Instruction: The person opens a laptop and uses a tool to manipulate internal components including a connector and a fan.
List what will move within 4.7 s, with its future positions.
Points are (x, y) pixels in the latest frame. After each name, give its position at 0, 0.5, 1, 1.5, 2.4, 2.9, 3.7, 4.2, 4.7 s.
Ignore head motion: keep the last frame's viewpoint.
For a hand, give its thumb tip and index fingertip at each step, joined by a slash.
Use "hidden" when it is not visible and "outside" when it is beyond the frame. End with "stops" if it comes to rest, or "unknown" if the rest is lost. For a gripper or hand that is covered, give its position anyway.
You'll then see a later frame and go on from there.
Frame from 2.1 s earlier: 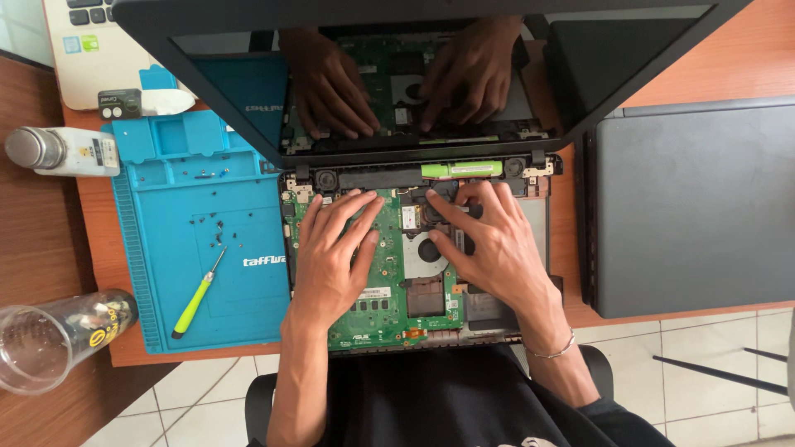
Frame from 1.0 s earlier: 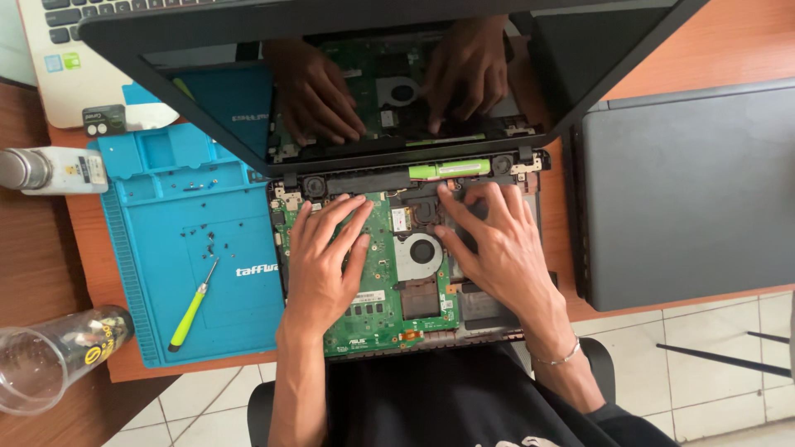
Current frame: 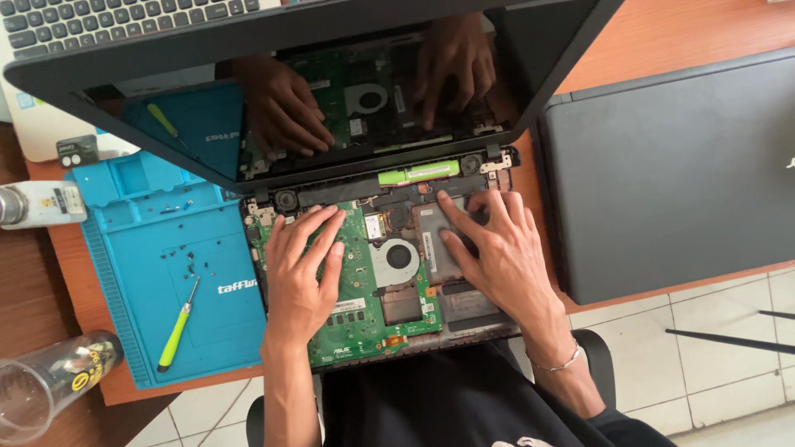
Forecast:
left hand: (337, 243)/(343, 214) (337, 242)/(342, 215) (334, 240)/(341, 213) (333, 240)/(340, 214) (383, 237)/(377, 200) (419, 226)/(401, 178) (428, 222)/(416, 170) (443, 222)/(435, 167) (441, 219)/(434, 166)
right hand: (447, 233)/(444, 192) (457, 231)/(465, 184) (469, 232)/(488, 186) (473, 234)/(495, 183) (452, 223)/(456, 174) (444, 223)/(449, 169) (462, 215)/(478, 162) (465, 215)/(483, 162) (466, 217)/(478, 166)

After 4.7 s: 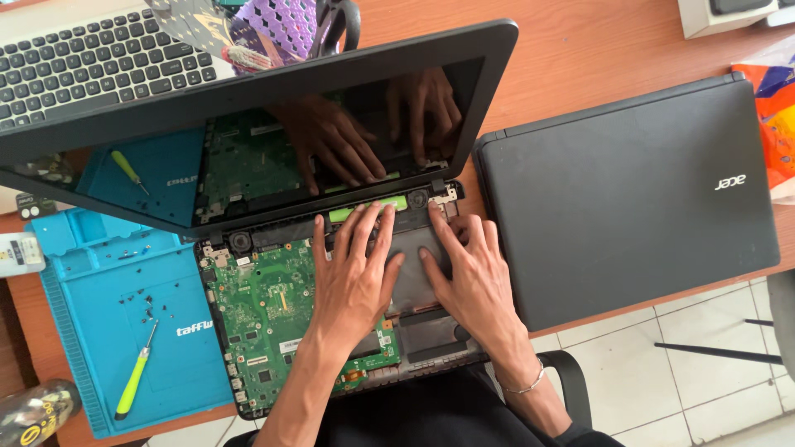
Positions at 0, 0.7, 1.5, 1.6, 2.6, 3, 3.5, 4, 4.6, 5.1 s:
right hand: (426, 254)/(433, 205) (427, 253)/(435, 201) (425, 258)/(453, 200) (425, 259)/(453, 203) (428, 257)/(457, 200) (429, 251)/(464, 195) (433, 241)/(464, 191) (432, 244)/(464, 191) (426, 261)/(443, 209) (430, 264)/(445, 214)

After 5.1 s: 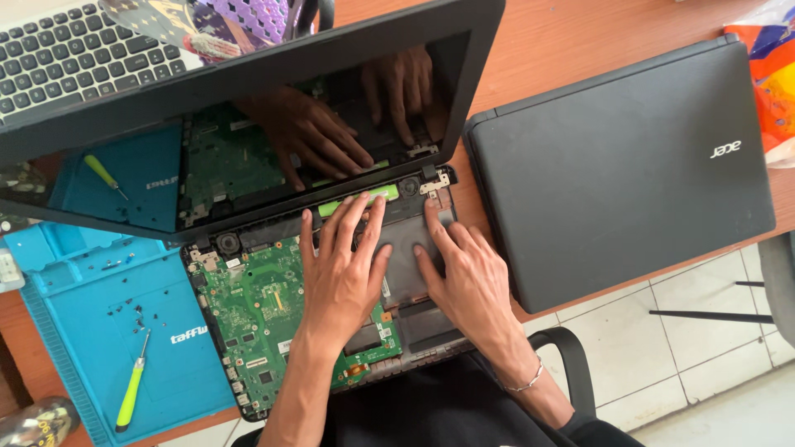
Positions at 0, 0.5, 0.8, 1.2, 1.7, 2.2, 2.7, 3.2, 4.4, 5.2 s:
left hand: (390, 250)/(381, 197) (387, 247)/(379, 197) (386, 249)/(380, 197) (384, 248)/(378, 198) (330, 275)/(327, 274) (252, 334)/(246, 317) (244, 338)/(240, 321) (225, 370)/(216, 350) (212, 366)/(205, 347) (214, 353)/(209, 336)
right hand: (421, 251)/(433, 200) (422, 264)/(436, 208) (423, 264)/(445, 211) (434, 263)/(437, 223) (457, 265)/(431, 221) (418, 280)/(413, 242) (405, 315)/(403, 255) (427, 283)/(424, 239) (432, 265)/(418, 226) (392, 282)/(382, 248)

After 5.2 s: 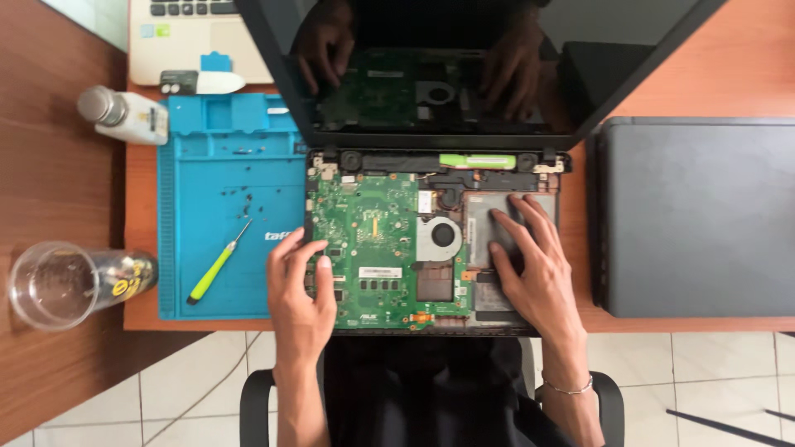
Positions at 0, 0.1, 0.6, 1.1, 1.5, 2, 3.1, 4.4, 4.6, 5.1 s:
black laptop with exposed motherboard: (437, 168) (437, 168) (437, 168) (424, 174) (431, 183) (431, 217) (433, 219) (438, 221) (443, 224) (448, 229)
left hand: (323, 260)/(321, 244) (323, 252)/(322, 235) (314, 154)/(259, 101) (254, 117)/(254, 87) (240, 133)/(268, 119) (260, 189)/(272, 166) (273, 174)/(276, 166) (277, 192)/(269, 200) (328, 182)/(310, 184) (350, 172)/(332, 165)
right hand: (495, 246)/(497, 212) (496, 245)/(499, 210) (555, 175)/(621, 124) (599, 133)/(615, 99) (656, 139)/(638, 120) (666, 186)/(615, 154) (650, 174)/(610, 144) (660, 166)/(673, 139) (623, 128)/(625, 88) (463, 17)/outside

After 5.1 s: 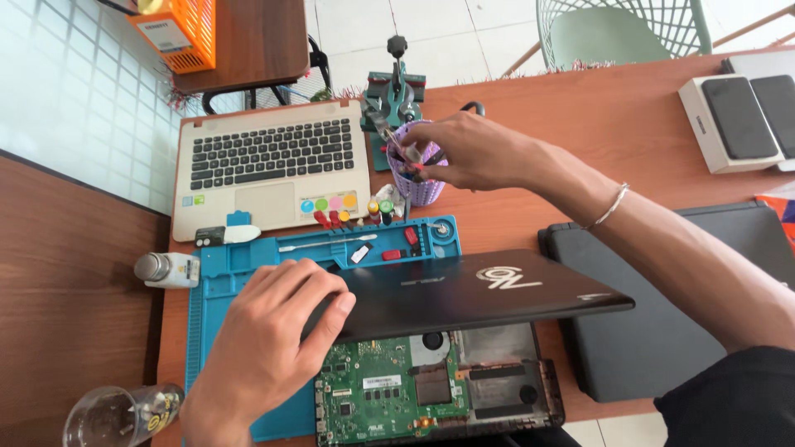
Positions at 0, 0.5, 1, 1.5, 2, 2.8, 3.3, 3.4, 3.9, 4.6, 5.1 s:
black laptop with exposed motherboard: (435, 329) (433, 333) (431, 326) (434, 333) (424, 331) (423, 286) stops
red toothbrush: (415, 166) (412, 173) (475, 165) (687, 402) (465, 373) (466, 356) (446, 347) (442, 344) (374, 319) stops
left hand: (348, 301)/(336, 296) (352, 301)/(334, 294) (362, 324)/(331, 307) (330, 313)/(316, 296) (302, 295)/(283, 260) (304, 192)/(265, 176) (434, 363)/(428, 349) (429, 364)/(427, 351) (361, 338)/(361, 325) (365, 332)/(364, 317) (360, 331)/(360, 319)
right hand: (425, 174)/(410, 145) (421, 179)/(422, 167) (492, 160)/(498, 141) (685, 355)/(693, 326) (460, 342)/(457, 329) (465, 329)/(466, 322) (464, 329)/(468, 320) (460, 330)/(463, 316) (474, 323)/(475, 290) (460, 330)/(453, 286) (460, 323)/(453, 286)

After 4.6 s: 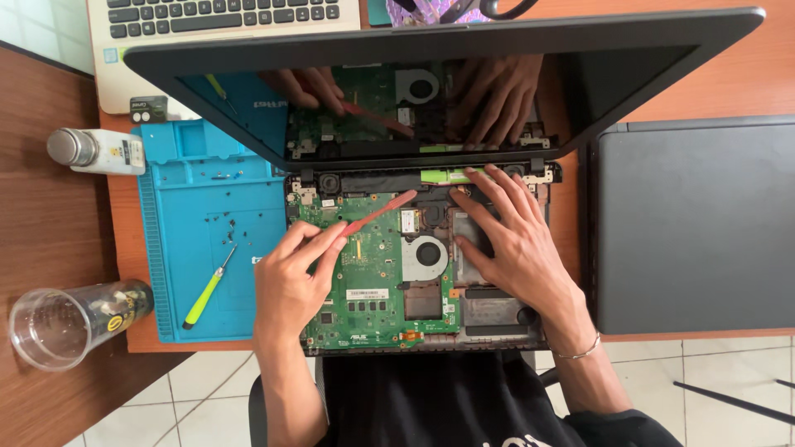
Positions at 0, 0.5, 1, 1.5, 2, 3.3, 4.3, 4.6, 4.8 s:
right hand: (457, 241)/(455, 190) (458, 234)/(455, 190) (451, 235)/(457, 189) (437, 251)/(427, 211) (433, 253)/(424, 212) (435, 252)/(424, 213) (435, 251)/(425, 213) (435, 250)/(439, 210) (435, 253)/(440, 212)

